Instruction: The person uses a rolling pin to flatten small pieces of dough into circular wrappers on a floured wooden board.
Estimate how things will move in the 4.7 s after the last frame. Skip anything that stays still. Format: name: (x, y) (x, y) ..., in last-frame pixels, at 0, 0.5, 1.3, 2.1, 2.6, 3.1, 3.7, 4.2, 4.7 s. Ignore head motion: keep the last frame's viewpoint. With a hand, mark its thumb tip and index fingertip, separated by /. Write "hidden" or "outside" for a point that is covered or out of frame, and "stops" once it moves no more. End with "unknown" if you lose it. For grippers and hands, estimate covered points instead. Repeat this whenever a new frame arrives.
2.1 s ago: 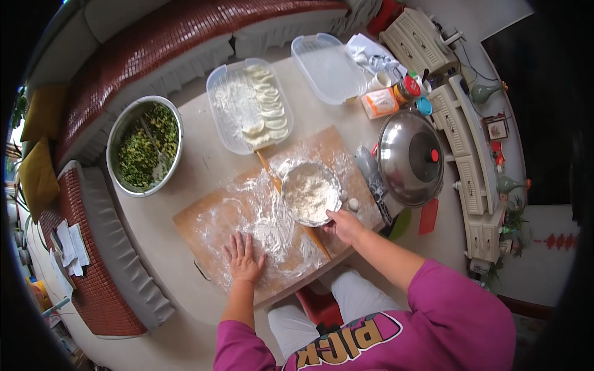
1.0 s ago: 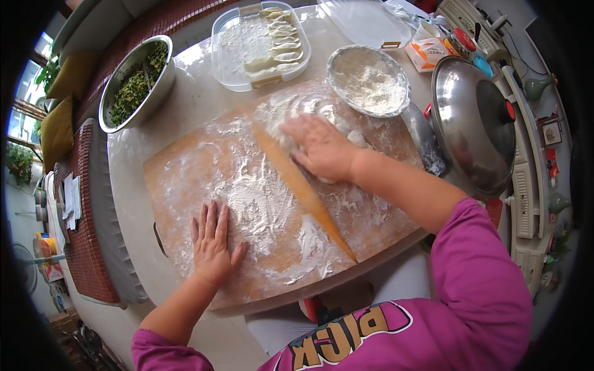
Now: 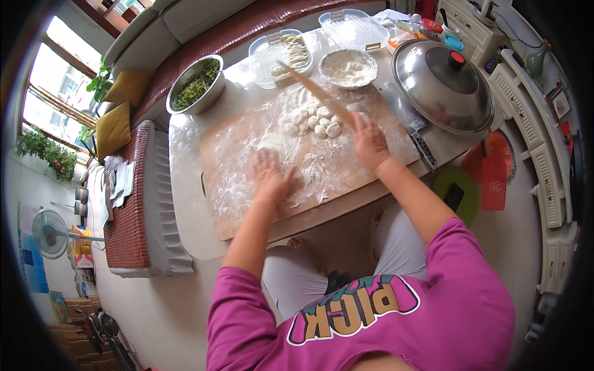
tapered wooden rolling pin: (332, 104) (335, 112) (336, 110) (313, 161) (303, 174) (306, 184) (295, 172) (295, 168) (293, 175)
left hand: (295, 166)/(273, 149) (298, 139)/(289, 125) (304, 184)/(281, 165) (277, 174)/(245, 158) (271, 190)/(245, 173) (270, 192)/(242, 179) (257, 182)/(232, 174) (252, 177)/(229, 166) (256, 185)/(236, 175)
right hand: (355, 130)/(354, 111) (357, 135)/(355, 116) (357, 132)/(356, 114) (337, 172)/(326, 155) (343, 149)/(340, 127) (347, 164)/(344, 142) (327, 151)/(323, 127) (328, 138)/(326, 118) (330, 155)/(327, 133)

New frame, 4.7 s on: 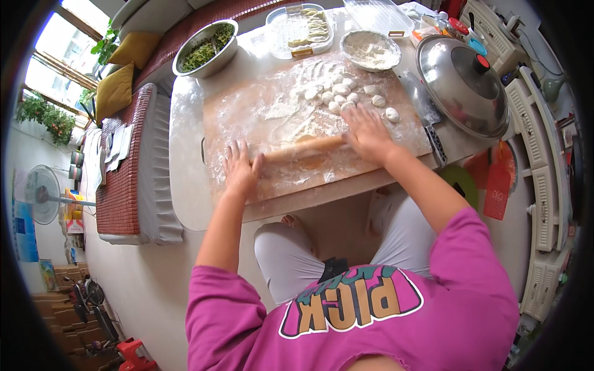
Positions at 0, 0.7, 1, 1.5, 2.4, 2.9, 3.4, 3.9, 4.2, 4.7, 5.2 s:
tapered wooden rolling pin: (302, 149) (322, 159) (375, 104) (340, 105) (290, 149) (295, 157) (301, 164) (301, 164) (322, 104) (326, 95) (327, 99)
small piece of white dough: (306, 142) (264, 130) (282, 123) (303, 153) (293, 161) (295, 155) (296, 148) (294, 151) (294, 151) (299, 154) (268, 100)
left hand: (261, 155)/(241, 142) (246, 121)/(257, 126) (283, 128)/(284, 130) (288, 137)/(292, 143) (251, 153)/(231, 140) (259, 167)/(235, 150) (261, 178)/(237, 158) (260, 182)/(231, 161) (271, 158)/(250, 139) (294, 146)/(283, 143) (254, 94)/(253, 95)
right hand: (344, 133)/(344, 111) (358, 155)/(350, 144) (413, 136)/(417, 121) (385, 135)/(387, 118) (327, 127)/(326, 102) (336, 142)/(334, 115) (343, 154)/(341, 127) (342, 165)/(333, 149) (363, 131)/(367, 119) (368, 129)/(375, 116) (371, 131)/(376, 119)

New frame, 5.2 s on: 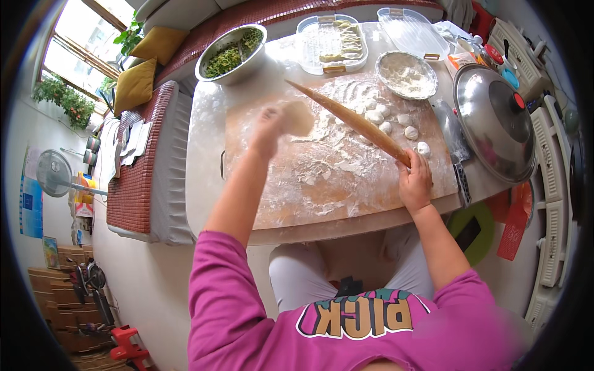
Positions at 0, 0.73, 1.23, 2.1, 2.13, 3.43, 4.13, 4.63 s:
tapered wooden rolling pin: (357, 123) (359, 121) (353, 126) (321, 167) (321, 172) (323, 179) (325, 190) (322, 171)
small piece of white dough: (296, 119) (272, 107) stops
left hand: (281, 110)/(280, 111) (334, 168)/(334, 149) (333, 184)/(337, 176) (285, 172)/(258, 155) (286, 180)/(260, 160) (285, 191)/(261, 166) (286, 205)/(264, 175) (283, 184)/(260, 158)
right hand: (399, 163)/(406, 150) (399, 161)/(406, 149) (394, 157)/(398, 147) (364, 151)/(363, 126) (367, 160)/(366, 134) unknown

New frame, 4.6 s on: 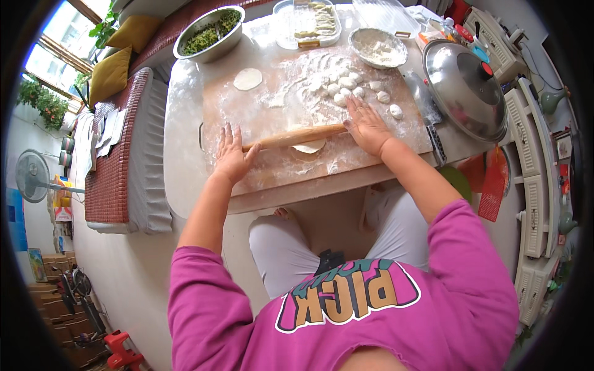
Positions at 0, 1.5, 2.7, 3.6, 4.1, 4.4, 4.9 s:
tapered wooden rolling pin: (297, 136) (326, 99) (292, 151) (298, 168) (328, 90) (347, 73) (344, 78)
small piece of white dough: (309, 144) (287, 128) (293, 143) (295, 149) (294, 149) (296, 152) (256, 76)
left hand: (260, 152)/(236, 129) (296, 138)/(297, 136) (246, 154)/(222, 140) (253, 176)/(228, 155) (283, 146)/(270, 128) (290, 140)/(284, 133) (245, 73)/(244, 74)
right hand: (348, 127)/(349, 103) (377, 140)/(374, 134) (335, 136)/(329, 113) (348, 162)/(341, 136) (371, 120)/(375, 110) (382, 116)/(388, 110) (381, 119)/(387, 112)

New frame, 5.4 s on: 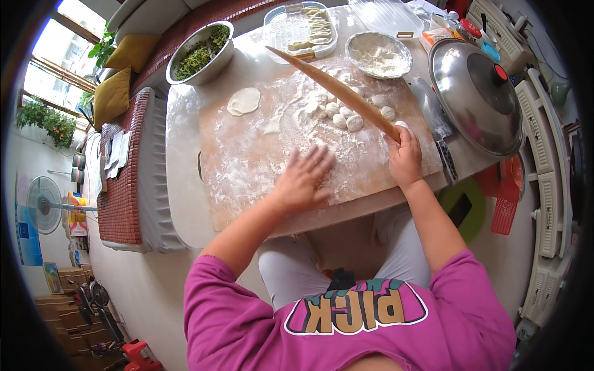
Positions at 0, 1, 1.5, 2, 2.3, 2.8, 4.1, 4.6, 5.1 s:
tapered wooden rolling pin: (342, 93) (315, 171) (298, 155) (302, 162) (293, 157) (307, 175) (301, 153) (298, 162) (289, 156)
small piece of white dough: hidden hidden (309, 160) (309, 171) (306, 169) (311, 167) (301, 159) (303, 167) (281, 171)
left hand: (329, 182)/(325, 144) (277, 179)/(245, 156) (257, 153)/(229, 141) (257, 160)/(228, 145) (251, 154)/(222, 145) (257, 171)/(227, 152) (311, 206)/(303, 178) (301, 174)/(298, 168) (291, 170)/(278, 158)
right hand: (387, 138)/(395, 128) (361, 159)/(360, 143) (346, 137)/(344, 110) (350, 151)/(346, 126) (342, 146)/(336, 120) (352, 166)/(348, 137) (343, 160)/(344, 152) (339, 170)/(340, 162) (338, 167)/(338, 154)

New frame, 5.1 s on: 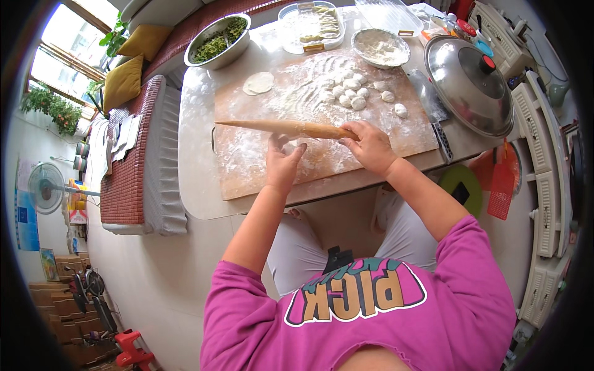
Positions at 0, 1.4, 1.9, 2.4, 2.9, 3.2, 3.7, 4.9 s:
tapered wooden rolling pin: (299, 129) (347, 96) (346, 96) (292, 136) (286, 138) (299, 134) (303, 152) (308, 158)
left hand: (300, 143)/(288, 134) (291, 115)/(290, 101) (305, 166)/(293, 136) (260, 139)/(235, 123) (252, 141)/(228, 128) (271, 155)/(238, 145) (269, 156)/(242, 138) (298, 135)/(294, 130)
right hand: (343, 140)/(343, 129) (385, 126)/(388, 115) (385, 125)/(388, 114) (330, 125)/(329, 107) (322, 127)/(320, 105) (344, 145)/(338, 130) (346, 136)/(340, 120) (348, 159)/(340, 145)

